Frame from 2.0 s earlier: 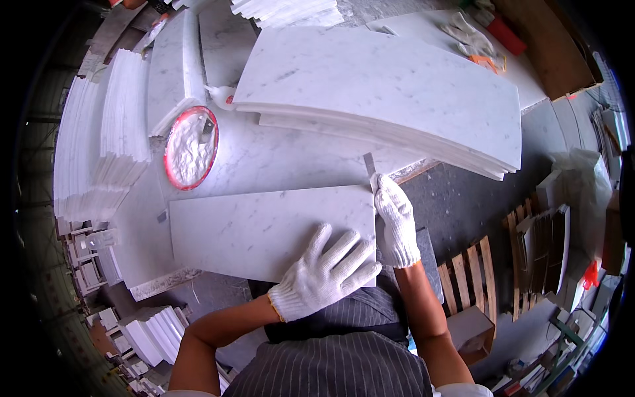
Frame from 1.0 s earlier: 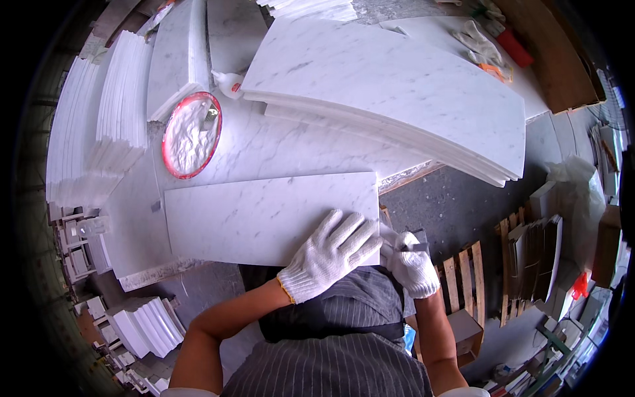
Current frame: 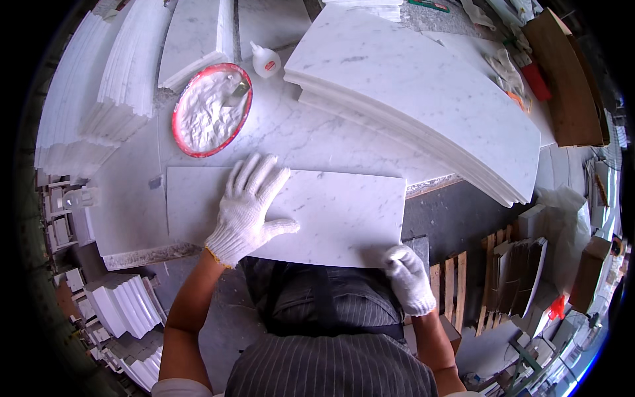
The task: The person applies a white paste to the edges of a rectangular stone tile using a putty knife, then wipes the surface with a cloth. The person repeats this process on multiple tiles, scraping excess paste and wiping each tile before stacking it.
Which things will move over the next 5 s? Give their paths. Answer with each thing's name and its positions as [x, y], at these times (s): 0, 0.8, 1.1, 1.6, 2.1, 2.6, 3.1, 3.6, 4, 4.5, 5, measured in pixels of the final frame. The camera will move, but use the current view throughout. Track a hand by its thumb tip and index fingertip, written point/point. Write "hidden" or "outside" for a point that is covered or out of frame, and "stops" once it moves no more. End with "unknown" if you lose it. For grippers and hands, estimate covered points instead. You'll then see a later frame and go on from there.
rectangular white marble tile: [286, 214] [276, 210] [276, 244] [236, 235] [237, 232] [239, 231] [244, 229] stops
flat metal putty blade: hidden hidden hidden [262, 122] [235, 118] [232, 123] [228, 134] [224, 140] [221, 118] [224, 134] [227, 138]
left hand: [292, 226]/[284, 172] [296, 188]/[276, 178] [264, 216]/[250, 219] [203, 244]/[210, 253] [205, 245]/[213, 250] [205, 243]/[213, 253] [208, 243]/[215, 252] stops
right hand: [388, 262]/[386, 260] [384, 241]/[383, 241] [389, 225]/[388, 225] [288, 122]/[285, 117] [258, 114]/[255, 105] [248, 117]/[245, 109] [245, 128]/[247, 123] [241, 136]/[241, 130] [242, 118]/[242, 110] [245, 127]/[243, 122] [247, 129]/[245, 124]

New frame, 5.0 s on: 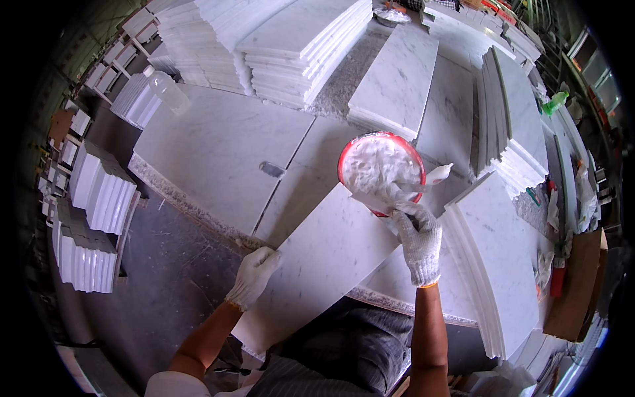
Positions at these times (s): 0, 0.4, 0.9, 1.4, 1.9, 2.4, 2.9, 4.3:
rectangular white marble tile: [319, 269] [317, 269] [319, 269] [319, 268] [313, 267] [313, 268] [317, 270] [340, 297]
flat metal putty blade: [375, 203] [378, 205] [381, 211] [377, 208] [392, 200] [401, 205] stops
small white squeeze bottle: [439, 174] [439, 174] [439, 174] [439, 174] [439, 174] [439, 174] [466, 227] [446, 277]
left hand: [279, 254]/[277, 264] [278, 255]/[277, 265] [279, 254]/[277, 264] [278, 255]/[277, 264] [277, 255]/[277, 265] [278, 254]/[276, 266] [279, 254]/[279, 266] [321, 276]/[311, 274]
right hand: [398, 214]/[397, 207] [400, 213]/[400, 207] [405, 217]/[404, 211] [405, 214]/[403, 209] [413, 215]/[413, 202] [447, 183]/[451, 163] [458, 234]/[469, 217] [448, 276]/[450, 262]

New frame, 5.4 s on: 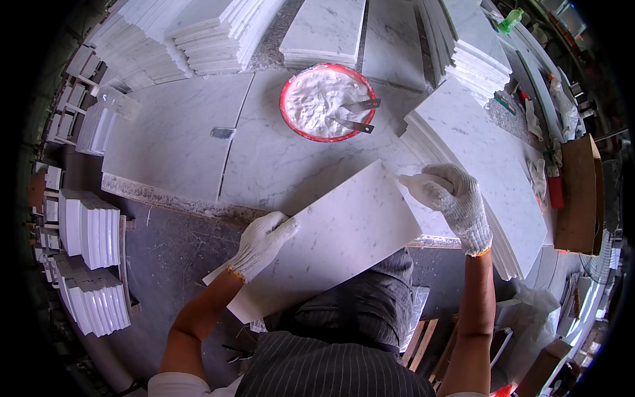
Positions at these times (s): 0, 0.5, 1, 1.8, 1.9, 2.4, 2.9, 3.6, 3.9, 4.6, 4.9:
rectangular white marble tile: [322, 244] [322, 244] [322, 245] [322, 244] [322, 244] [319, 241] [303, 228] stops
small white squeeze bottle: [425, 189] [424, 187] [425, 187] [440, 186] [442, 185] [441, 180] [405, 165] [413, 170] [402, 142] [386, 141] [379, 134]
left hand: [296, 224]/[287, 230] [296, 225]/[287, 229] [296, 224]/[287, 230] [296, 224]/[287, 230] [296, 224]/[287, 230] [291, 224]/[283, 228] [263, 226]/[261, 232] stops
right hand: [424, 188]/[426, 173] [426, 186]/[426, 173] [425, 187]/[427, 172] [446, 184]/[442, 164] [452, 190]/[443, 169] [439, 190]/[436, 175] [399, 171]/[416, 150] [402, 174]/[417, 161] [389, 150]/[407, 137] [378, 155]/[393, 124] [399, 162]/[420, 138]

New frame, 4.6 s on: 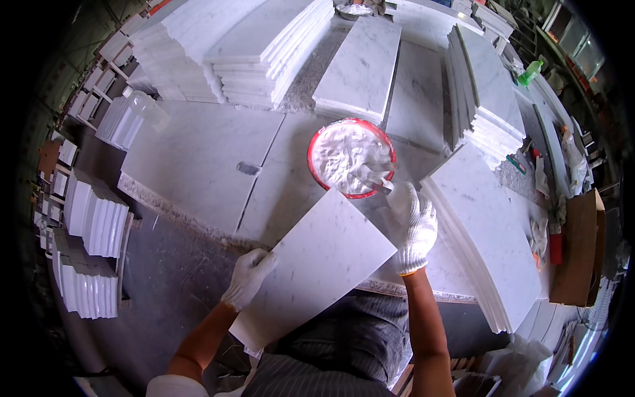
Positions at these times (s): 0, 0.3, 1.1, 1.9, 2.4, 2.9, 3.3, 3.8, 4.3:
rectangular white marble tile: [312, 267] [313, 266] [308, 267] [310, 267] [309, 266] [309, 266] [307, 267] [281, 255] [268, 271]
flat metal putty blade: [378, 180] [378, 180] [370, 187] [377, 187] [373, 191] [368, 202] [376, 195] [355, 224] [339, 230]
left hand: [274, 257]/[273, 264] [273, 259]/[271, 265] [268, 261]/[265, 269] [269, 261]/[266, 267] [269, 260]/[264, 268] [269, 257]/[266, 266] [268, 257]/[266, 267] [241, 240]/[238, 254] [235, 230]/[235, 240]
right hand: [391, 211]/[409, 184] [409, 222]/[431, 202] [384, 203]/[390, 187] [394, 200]/[394, 188] [394, 201]/[391, 193] [387, 214]/[386, 206] [396, 209]/[399, 195] [381, 237]/[374, 230] [363, 244]/[353, 241]

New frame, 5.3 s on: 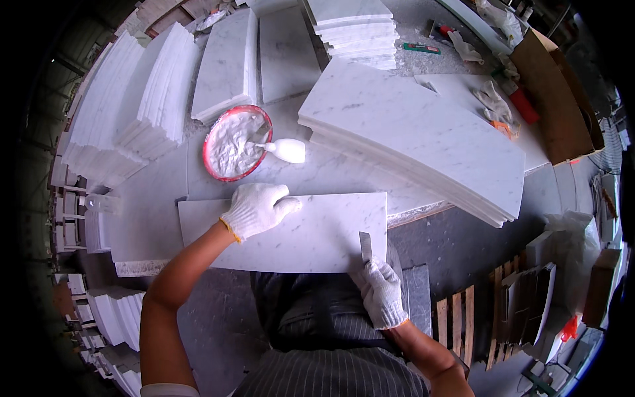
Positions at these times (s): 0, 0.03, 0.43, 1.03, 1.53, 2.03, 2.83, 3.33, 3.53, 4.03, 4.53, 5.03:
flat metal putty blade: [366, 249] [365, 250] [366, 262] [415, 241] [375, 210] [371, 207] [374, 215] [375, 213] [375, 214] [374, 217] [366, 235] [369, 209]
left hand: [297, 207]/[276, 204] [296, 207]/[276, 204] [346, 214]/[347, 187] [347, 263]/[367, 246] [344, 274]/[365, 262] [346, 274]/[365, 264] [344, 279]/[363, 268] [343, 278]/[363, 269] [344, 278]/[363, 269] [342, 279]/[362, 270] [347, 275]/[365, 263] [346, 274]/[365, 263]
right hand: [371, 264]/[363, 257] [370, 264]/[363, 258] [373, 268]/[363, 264] [423, 249]/[415, 247] [401, 216]/[396, 206] [397, 215]/[391, 205] [399, 228]/[392, 214] [399, 226]/[393, 214] [398, 229]/[393, 216] [400, 231]/[392, 217] [397, 240]/[386, 229] [398, 216]/[388, 207]

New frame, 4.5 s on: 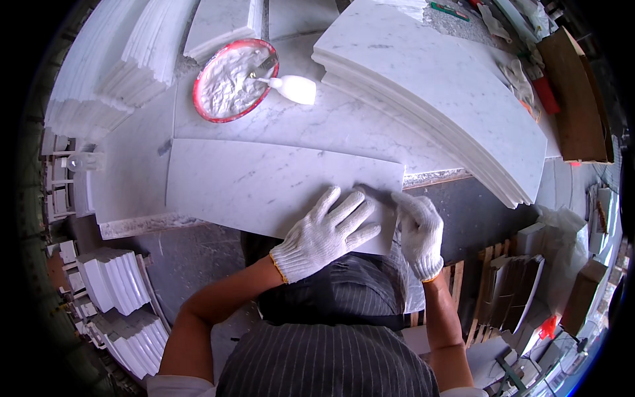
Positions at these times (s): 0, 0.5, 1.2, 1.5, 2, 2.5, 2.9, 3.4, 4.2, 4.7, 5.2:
flat metal putty blade: [377, 196] [384, 166] [422, 211] [424, 206] [415, 185] [401, 157] [400, 163] [398, 170] [393, 213] [388, 169] [382, 179]
left hand: [350, 238]/[372, 227] [350, 238]/[373, 227] [343, 233]/[371, 218] [370, 280]/[407, 271] [376, 249]/[394, 233] [369, 274]/[397, 256] [369, 278]/[396, 258] [369, 281]/[396, 258] [373, 267]/[393, 251] [378, 253]/[394, 242] [381, 251]/[391, 243]
right hand: [410, 206]/[400, 191] [415, 179]/[406, 167] [417, 222]/[407, 213] [419, 215]/[414, 210] [411, 204]/[411, 185] [400, 185]/[396, 165] [402, 187]/[397, 167] [398, 196]/[392, 177] [405, 228]/[399, 207] [413, 187]/[410, 171] [412, 188]/[404, 175]

